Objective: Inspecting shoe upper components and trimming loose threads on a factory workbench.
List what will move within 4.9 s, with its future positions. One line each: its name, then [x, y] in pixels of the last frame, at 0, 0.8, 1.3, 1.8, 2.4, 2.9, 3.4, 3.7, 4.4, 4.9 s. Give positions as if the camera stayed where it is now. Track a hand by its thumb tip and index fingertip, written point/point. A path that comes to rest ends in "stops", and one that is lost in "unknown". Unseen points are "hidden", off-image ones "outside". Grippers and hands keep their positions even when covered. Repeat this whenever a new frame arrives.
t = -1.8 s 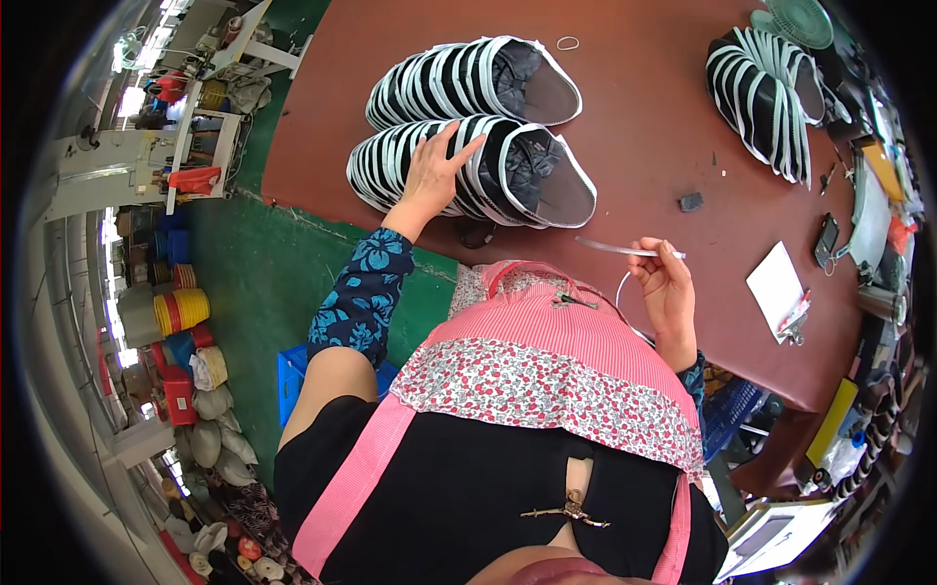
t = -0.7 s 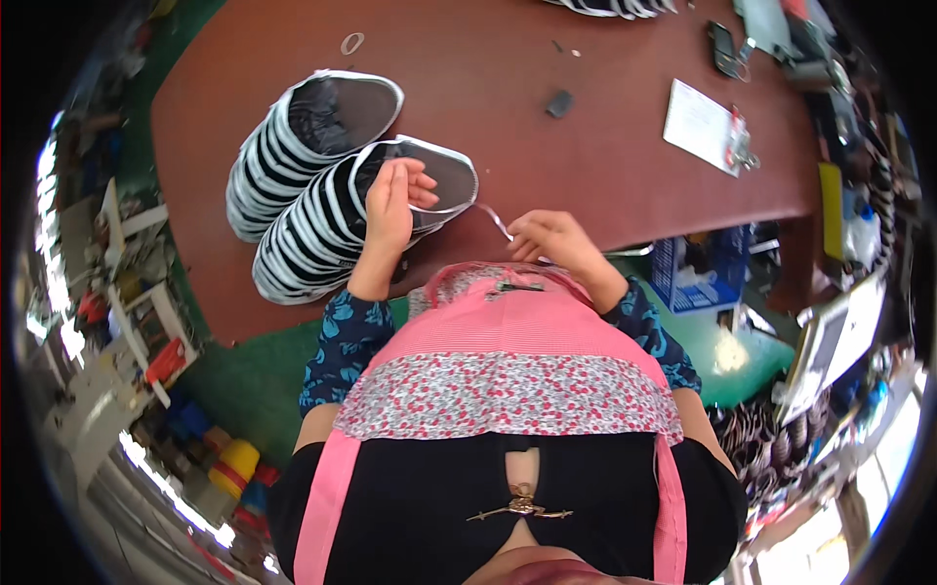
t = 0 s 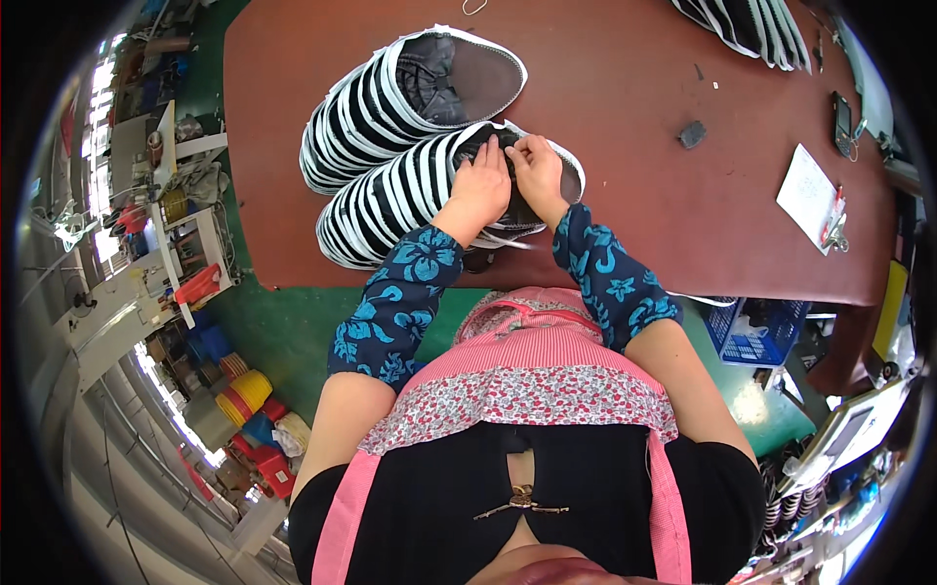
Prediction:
white fabric strip: [512, 243] [663, 273] [557, 235] [544, 254] [546, 248] [546, 245] [561, 260] [566, 265] [559, 262] [576, 253]
left hand: [495, 181]/[497, 146] [493, 189]/[510, 148] [498, 187]/[517, 151] [504, 186]/[513, 153] [496, 191]/[514, 159] [512, 190]/[514, 165] [517, 156]/[513, 148] [512, 157]/[511, 144] [505, 163]/[499, 135] [501, 176]/[512, 140]
right hand: [510, 149]/[520, 151] [518, 140]/[530, 151] [508, 129]/[537, 143] [533, 142]/[536, 138] [530, 149]/[535, 136] [529, 151]/[539, 140] [531, 140]/[538, 134] [534, 148]/[542, 137] [519, 141]/[511, 133] [537, 155]/[526, 145]

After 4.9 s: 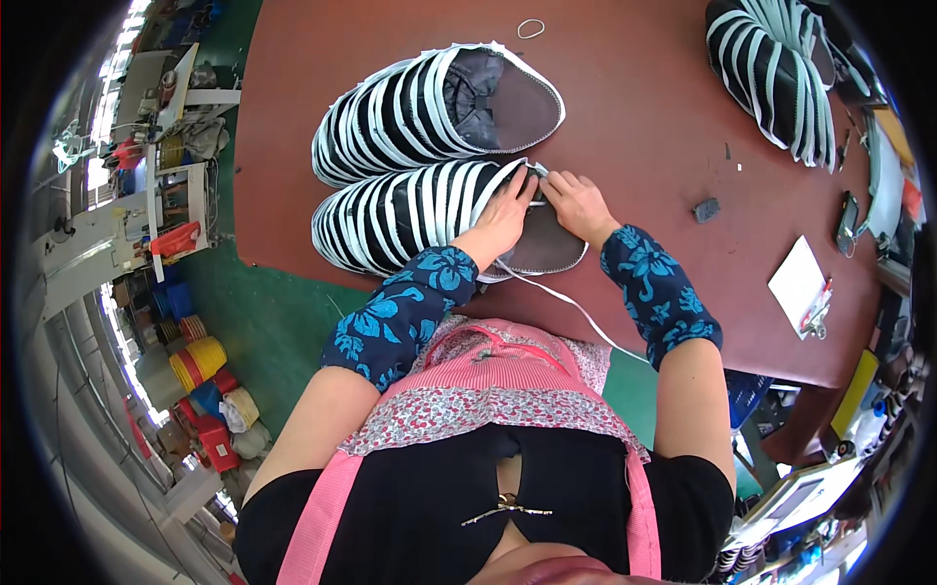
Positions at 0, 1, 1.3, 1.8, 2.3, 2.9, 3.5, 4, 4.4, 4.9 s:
white fabric strip: [571, 301] [578, 316] [579, 316] [577, 319] [578, 320] [580, 321] [574, 319] [578, 318] [580, 323] [621, 345]
black shoe upper with white trim: [539, 222] [535, 223] [534, 223] [534, 228] [533, 227] [532, 229] [531, 228] [526, 227] [542, 229] [571, 230]
left hand: [513, 210]/[533, 176] [526, 240]/[528, 215] [527, 242]/[524, 226] [518, 245]/[521, 229] [518, 254]/[524, 240] [517, 243]/[521, 233] [516, 248]/[518, 243] [519, 246]/[521, 235] [527, 246]/[531, 235] [620, 332]/[619, 327]
right hand: [554, 197]/[546, 186] [534, 220]/[518, 196] [541, 213]/[527, 187] [545, 229]/[527, 205] [559, 218]/[537, 190] [551, 216]/[538, 198] [538, 216]/[529, 209] [545, 234]/[532, 217] [592, 256]/[589, 233] [694, 314]/[695, 305]

